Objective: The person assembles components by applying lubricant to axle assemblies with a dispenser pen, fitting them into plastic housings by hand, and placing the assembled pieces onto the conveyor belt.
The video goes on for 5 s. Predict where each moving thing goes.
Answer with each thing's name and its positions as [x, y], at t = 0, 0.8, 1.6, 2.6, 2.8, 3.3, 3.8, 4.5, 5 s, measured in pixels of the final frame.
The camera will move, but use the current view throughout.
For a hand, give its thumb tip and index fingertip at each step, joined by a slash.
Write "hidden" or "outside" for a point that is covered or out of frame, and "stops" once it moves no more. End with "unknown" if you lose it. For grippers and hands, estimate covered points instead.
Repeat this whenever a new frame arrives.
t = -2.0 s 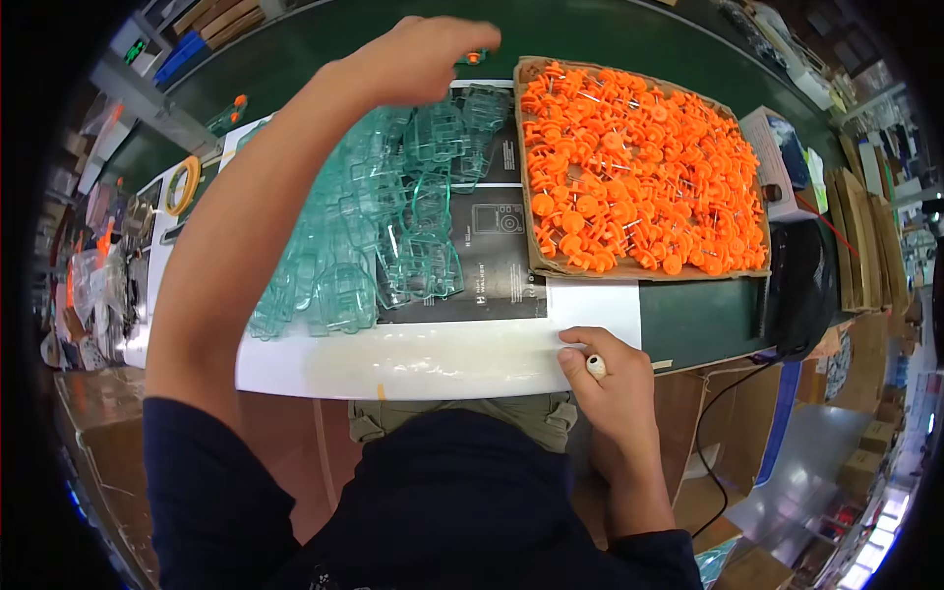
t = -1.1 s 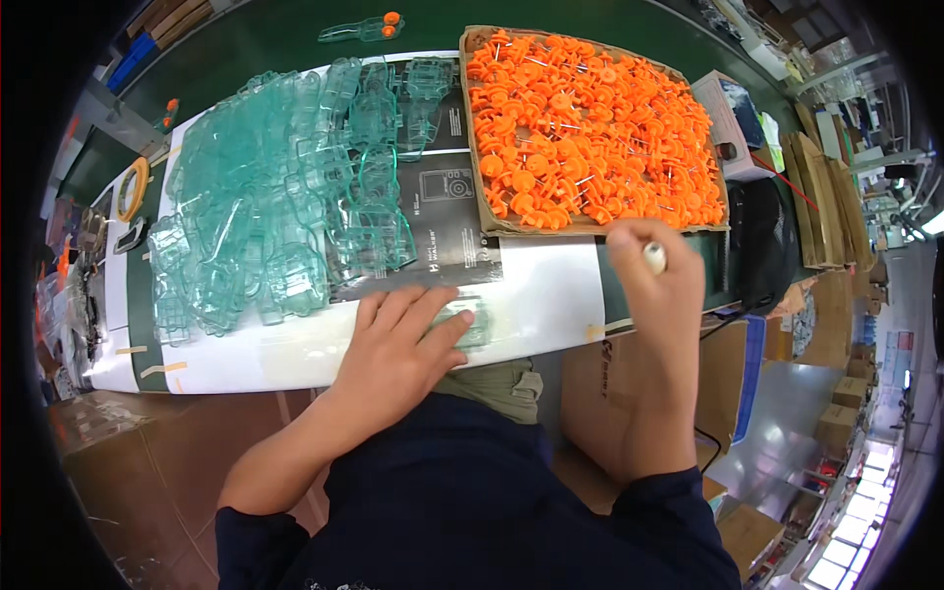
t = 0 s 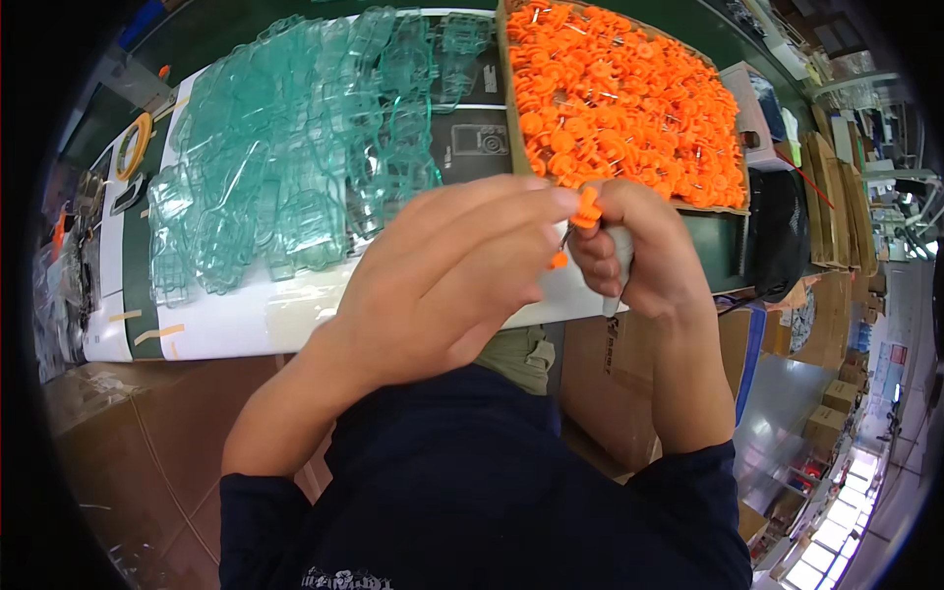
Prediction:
white lubricant dispenser pen: [618, 265] [607, 286] [596, 288] [574, 273] [570, 274] [568, 273] [567, 266] [562, 265] [549, 239]
metal axle with orange wheels: [574, 233] [526, 306] [530, 310] [513, 284] [515, 286] [519, 278] [515, 276] stops
left hand: [530, 277]/[541, 241] [502, 332]/[514, 255] [519, 335]/[527, 263] [507, 300]/[518, 242] [511, 305]/[526, 256] [509, 301]/[528, 244] [508, 298]/[522, 246] [507, 301]/[519, 245] [510, 299]/[514, 245]
right hand: [600, 187]/[594, 219] [762, 242]/[714, 309] [743, 248]/[697, 308] [686, 225]/[643, 276] [683, 224]/[639, 276] [677, 227]/[631, 280] [678, 224]/[632, 274] [670, 228]/[628, 282] [599, 173]/[588, 241]

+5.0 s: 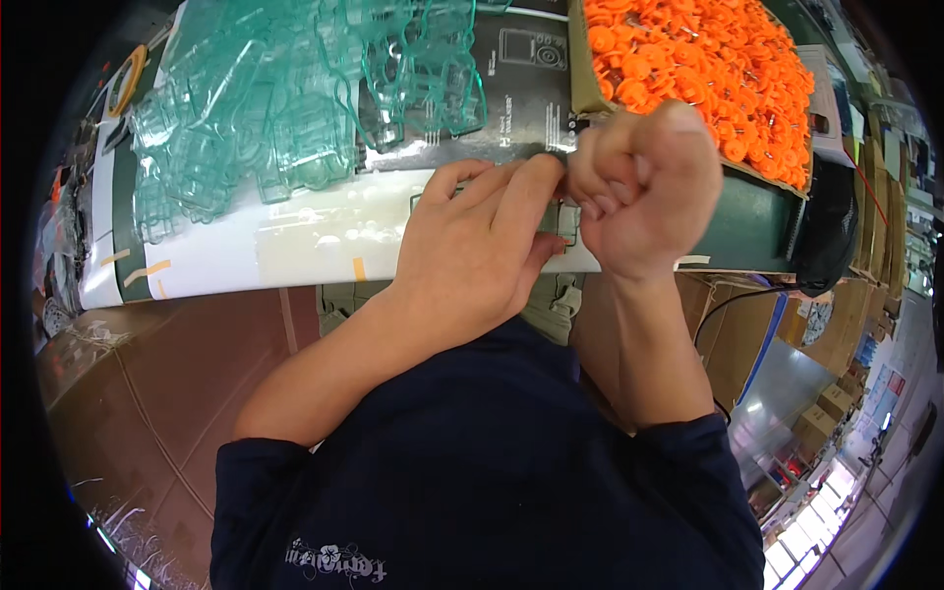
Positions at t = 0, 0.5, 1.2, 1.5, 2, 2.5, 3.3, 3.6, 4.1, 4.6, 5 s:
white lubricant dispenser pen: [612, 180] [629, 255] [617, 229] [658, 237] [658, 271] [651, 265] [721, 118] [748, 114] [733, 226] [629, 266] [677, 247]
clear green plastic housing: [494, 218] [493, 217] [493, 214] [491, 214] outside outside outside outside hidden hidden hidden
metal axle with orange wheels: [559, 221] [554, 215] [554, 216] [553, 225] outside outside outside outside hidden hidden hidden
clear green plastic housing: hidden hidden hidden hidden outside outside [549, 236] [530, 238] [524, 220] [523, 215] [521, 210]
metal axle with orange wheels: hidden hidden hidden hidden hidden hidden hidden [716, 95] [704, 167] [590, 232] [592, 241]
left hand: [545, 243]/[559, 180] [530, 252]/[565, 190] [541, 246]/[566, 189] [532, 236]/[554, 183] outside outside [541, 294]/[572, 264] [516, 278]/[548, 260] [498, 237]/[528, 200] [554, 269]/[601, 186] [570, 281]/[590, 189]
right hand: [685, 112]/[658, 191] [740, 226]/[688, 281] [707, 167]/[663, 225] [757, 186]/[735, 223] [739, 221]/[726, 253] [735, 214]/[716, 250] [700, 111]/[719, 127] [718, 98]/[728, 117] [735, 138]/[717, 159] [618, 162]/[618, 215] [849, 240]/[795, 289]

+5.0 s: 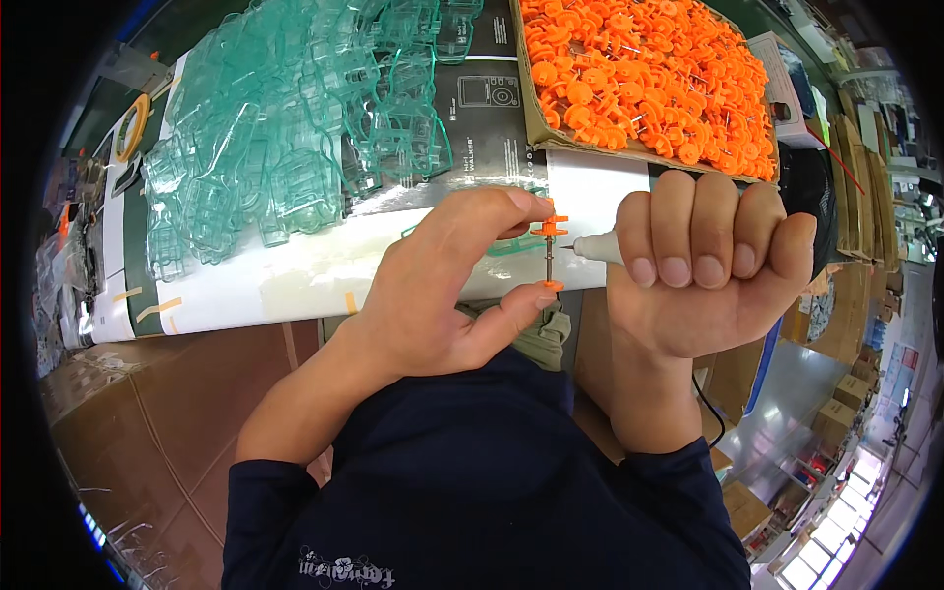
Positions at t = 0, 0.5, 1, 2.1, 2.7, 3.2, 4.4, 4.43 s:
white lubricant dispenser pen: [627, 248] [618, 271] [610, 278] [575, 185] [589, 245] [575, 232] [659, 247] [660, 249]
metal axle with orange wheels: [550, 254] [533, 235] [539, 226] [533, 221] [530, 224] [517, 222] [525, 234] [525, 230]
left hand: [538, 294]/[538, 206] [529, 263]/[543, 204] [535, 246]/[537, 189] [531, 251]/[535, 199] [520, 261]/[539, 201] [524, 263]/[537, 205] [515, 261]/[532, 201] [513, 262]/[532, 200]
right hand: [802, 207]/[749, 267] [746, 199]/[714, 269] [717, 200]/[683, 261] [623, 105]/[620, 171] [686, 201]/[648, 262] [662, 190]/[630, 255] [691, 182]/[660, 226] [692, 185]/[662, 228]

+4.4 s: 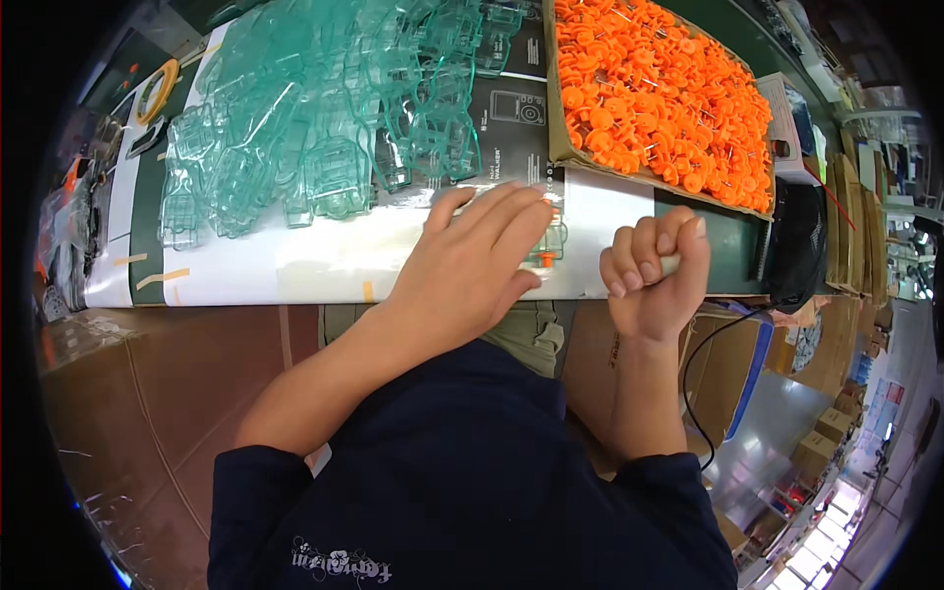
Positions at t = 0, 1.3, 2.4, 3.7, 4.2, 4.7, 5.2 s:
white lubricant dispenser pen: [662, 267] [646, 272] [689, 135] [618, 241] [628, 257] [593, 235] [587, 226]
clear green plastic housing: [499, 239] outside stops
metal axle with orange wheels: [549, 239] outside stops
clear green plastic housing: hidden [501, 200] [515, 249] [488, 238] [482, 238] stops
metal axle with orange wheels: hidden hidden [650, 130] [555, 252] [534, 241] stops
left hand: [526, 270]/[551, 214] [480, 227]/[481, 116] [516, 275]/[536, 239] [531, 285]/[557, 212] [520, 268]/[544, 209] [517, 268]/[537, 213] [521, 264]/[534, 213]
right hand: [695, 212]/[665, 249] [681, 209]/[663, 238] [662, 131]/[667, 137] [767, 216]/[711, 267] [756, 220]/[706, 260] [682, 204]/[633, 247] [690, 190]/[644, 237]

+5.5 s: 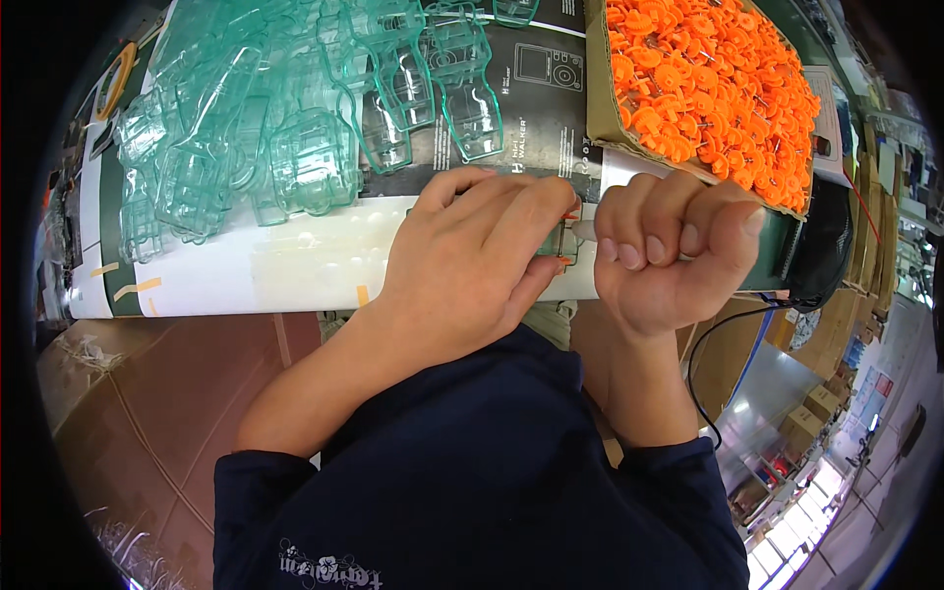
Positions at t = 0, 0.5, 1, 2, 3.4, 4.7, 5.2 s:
white lubricant dispenser pen: [627, 230] [623, 220] [644, 220] [632, 285] [643, 263] [683, 128] [737, 227]
metal axle with orange wheels: hidden hidden hidden hidden hidden [647, 122] [631, 271]
left hand: [541, 258]/[566, 204] [549, 258]/[573, 203] [546, 259]/[570, 202] [538, 264]/[572, 210] [194, 145]/[169, 62] [513, 295]/[506, 196] [562, 293]/[609, 185]
right hand: [757, 199]/[698, 250] [762, 180]/[703, 240] [729, 162]/[671, 220] [725, 273]/[664, 308] [734, 212]/[707, 250] [668, 131]/[683, 145] [679, 239]/[682, 236]

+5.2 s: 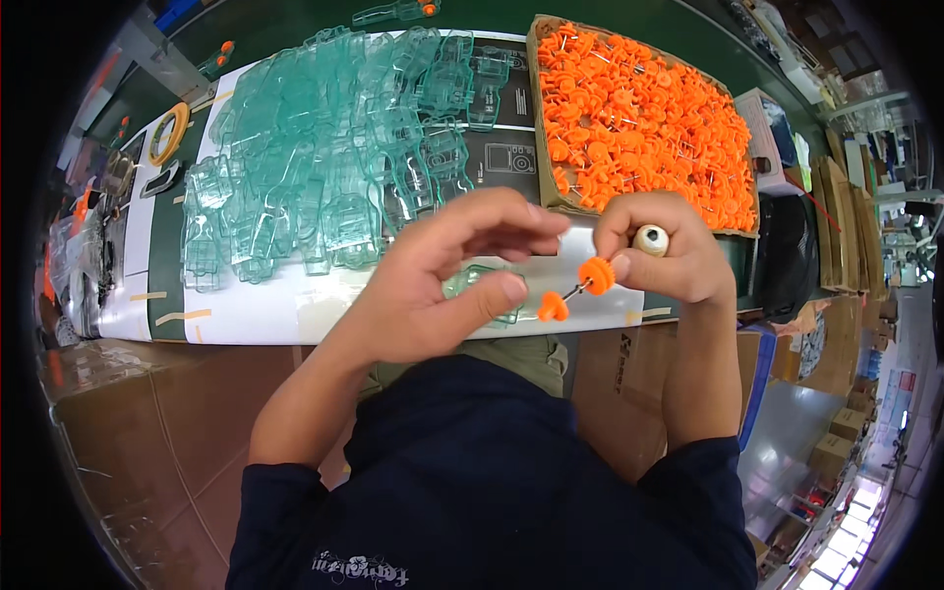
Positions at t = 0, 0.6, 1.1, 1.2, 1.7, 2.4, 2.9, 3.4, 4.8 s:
white lubricant dispenser pen: [651, 240] [574, 249] [557, 291] [638, 276] [611, 288] [613, 281] [599, 296] [592, 277] [568, 299]
metal axle with orange wheels: [575, 291] [493, 278] [496, 272] [507, 273] [530, 290] [527, 296] stops
left hand: [520, 305]/[538, 226] [476, 315]/[474, 214] [472, 306]/[473, 231] [483, 311]/[490, 236] [505, 325]/[522, 253] [506, 328]/[525, 263] [501, 310]/[522, 260] stops
right hand: [607, 260]/[609, 258] [518, 278]/[521, 255] [530, 296]/[529, 256] [598, 255]/[590, 246] [734, 233]/[694, 286] [737, 234]/[697, 279] [695, 238]/[653, 279] [678, 236]/[628, 277] [662, 264]/[619, 313]

